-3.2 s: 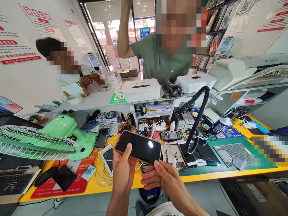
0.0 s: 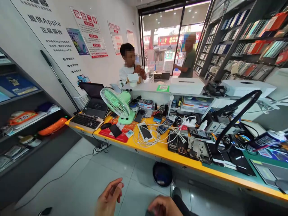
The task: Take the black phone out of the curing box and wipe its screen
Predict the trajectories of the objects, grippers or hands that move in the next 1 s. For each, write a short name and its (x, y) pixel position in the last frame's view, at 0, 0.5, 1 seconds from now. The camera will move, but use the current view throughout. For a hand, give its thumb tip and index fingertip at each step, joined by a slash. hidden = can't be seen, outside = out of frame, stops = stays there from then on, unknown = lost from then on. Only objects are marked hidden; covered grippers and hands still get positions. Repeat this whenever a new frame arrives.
left hand: (119, 182)/(122, 181) (115, 177)/(118, 177) (125, 135)/(125, 134)

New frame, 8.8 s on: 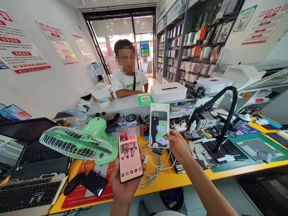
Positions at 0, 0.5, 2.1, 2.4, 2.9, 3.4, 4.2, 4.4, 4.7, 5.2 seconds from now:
smartphone with lit screen: (130, 157) (130, 153) outside outside outside outside outside outside outside outside
white and black phone case package: (159, 125) (160, 124) (162, 139) stops
left hand: (118, 158)/(129, 145) (119, 154)/(131, 143) (278, 143)/outside (279, 137)/outside (280, 121)/outside (282, 117)/outside (277, 116)/outside (277, 117)/outside (277, 118)/(286, 125) (274, 121)/(281, 124)
right hand: (164, 137)/(165, 131) (164, 135)/(166, 129) outside/(287, 137) outside outside outside/(286, 113) outside/(287, 111) outside outside/(286, 114) outside/(285, 114)

